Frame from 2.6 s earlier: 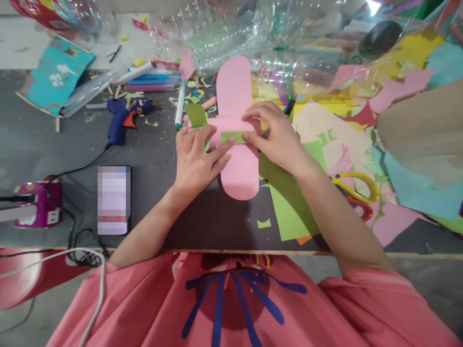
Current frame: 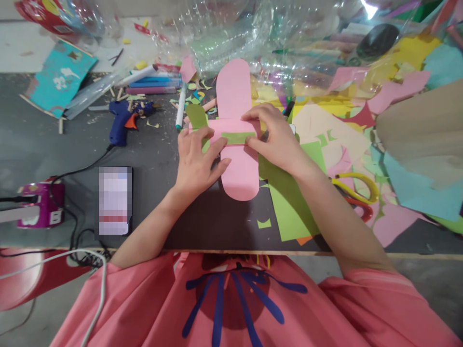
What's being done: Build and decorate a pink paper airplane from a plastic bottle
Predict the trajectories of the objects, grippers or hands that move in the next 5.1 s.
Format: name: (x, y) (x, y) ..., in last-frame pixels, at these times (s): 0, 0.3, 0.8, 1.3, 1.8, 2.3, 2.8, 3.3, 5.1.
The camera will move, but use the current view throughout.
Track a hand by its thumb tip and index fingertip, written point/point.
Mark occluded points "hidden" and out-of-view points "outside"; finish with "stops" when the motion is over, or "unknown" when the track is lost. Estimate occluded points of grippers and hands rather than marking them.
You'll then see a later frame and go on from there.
pink paper and plastic bottle airplane: (236, 132) (236, 132) (236, 132) (236, 132) (237, 131) (239, 119) (239, 120) stops
white marker with teal end: (181, 107) (181, 107) (181, 107) (181, 107) (181, 107) (168, 98) (153, 87) (262, 151) (339, 116)
left hand: (229, 161)/(226, 142) (231, 162)/(230, 144) (229, 160)/(228, 143) (220, 157)/(221, 145) (178, 132)/(184, 122) (182, 134)/(185, 123) (148, 120)/(166, 123) (236, 182)/(239, 185) (225, 162)/(228, 149)
right hand: (246, 138)/(239, 125) (239, 139)/(237, 127) (243, 138)/(238, 127) (246, 138)/(235, 130) (267, 144)/(255, 121) (266, 134)/(259, 108) (265, 128)/(263, 101) (256, 161)/(248, 156) (334, 120)/(323, 120)

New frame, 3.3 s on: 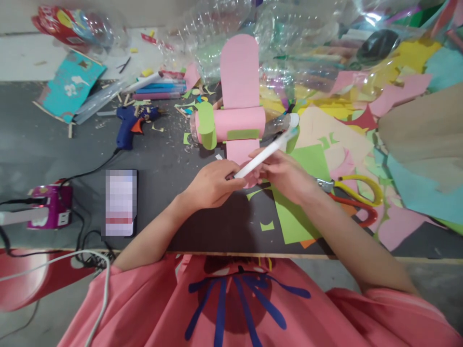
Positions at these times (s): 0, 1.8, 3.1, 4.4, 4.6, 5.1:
pink paper and plastic bottle airplane: (242, 123) (242, 127) (242, 140) stops
white marker with teal end: (265, 154) (341, 119) (327, 151) (304, 167) (272, 168) (266, 166)
left hand: (239, 184)/(242, 187) (228, 165)/(231, 152) (229, 177)/(232, 163) (231, 179)/(232, 161) (234, 179)/(232, 161) (233, 185)/(232, 160)
right hand: (259, 163)/(250, 158) (335, 123)/(325, 122) (298, 162)/(314, 154) (284, 171)/(280, 167) (266, 157)/(249, 164) (254, 159)/(248, 166)

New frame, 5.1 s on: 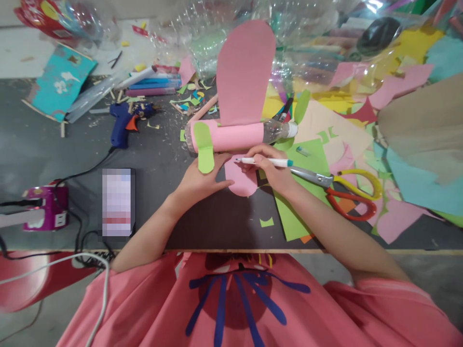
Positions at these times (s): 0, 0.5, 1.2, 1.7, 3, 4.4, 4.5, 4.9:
white marker with teal end: (265, 162) (294, 153) (253, 166) (250, 167) (259, 164) (271, 160) (272, 160) (277, 159)
right hand: (252, 156)/(247, 162) (291, 139)/(272, 153) (238, 164)/(238, 170) (236, 164)/(236, 170) (246, 159)/(249, 168) (258, 155)/(261, 167) (258, 155)/(264, 167) (263, 153)/(269, 166)

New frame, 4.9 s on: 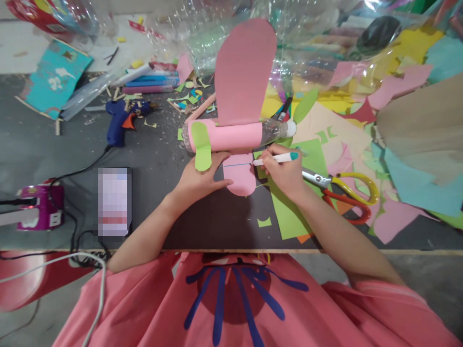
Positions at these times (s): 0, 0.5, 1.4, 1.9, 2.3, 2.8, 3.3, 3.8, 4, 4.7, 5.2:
white marker with teal end: (275, 159) (277, 158) (281, 171) (281, 172) (283, 174) (281, 174) (277, 177) (275, 181) (273, 182) (269, 189) (266, 192)
right hand: (261, 153)/(267, 166) (265, 152)/(271, 165) (263, 166)/(263, 167) (264, 168)/(265, 171) (265, 168)/(268, 172) (263, 169)/(267, 175) (261, 172)/(265, 178) (259, 175)/(261, 182) (257, 176)/(261, 184) (253, 183)/(253, 189) (250, 187)/(251, 193)

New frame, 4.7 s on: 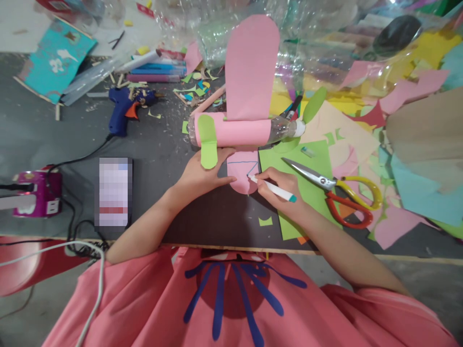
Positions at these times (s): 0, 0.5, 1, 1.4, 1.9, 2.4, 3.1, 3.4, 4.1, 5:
white marker with teal end: (273, 188) (269, 191) (265, 197) (261, 201) (275, 180) (269, 164) (267, 163) (267, 163) (266, 167) (265, 174)
right hand: (257, 181)/(256, 188) (254, 185)/(254, 191) (249, 190)/(249, 195) (247, 192)/(245, 199) (257, 176)/(256, 176) (255, 163)/(254, 159) (253, 164)/(253, 158) (253, 164)/(252, 159) (252, 166)/(252, 166) (249, 172)/(250, 176)

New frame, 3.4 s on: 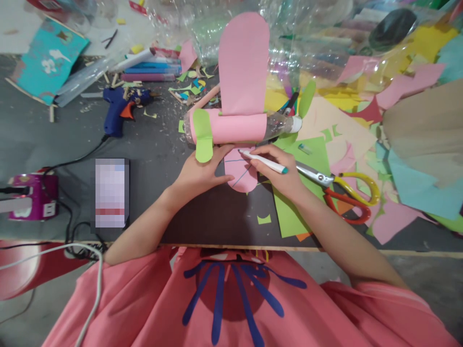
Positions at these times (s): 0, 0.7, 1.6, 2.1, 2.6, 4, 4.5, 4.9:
white marker with teal end: (264, 161) (263, 165) (262, 172) (260, 182) (260, 186) (267, 164) (274, 168) (277, 169)
right hand: (250, 162)/(249, 157) (249, 165)/(249, 164) (247, 170)/(248, 175) (244, 182)/(246, 186) (243, 188)/(244, 191) (254, 163)/(254, 165) (262, 164)/(261, 173) (266, 166)/(268, 175)

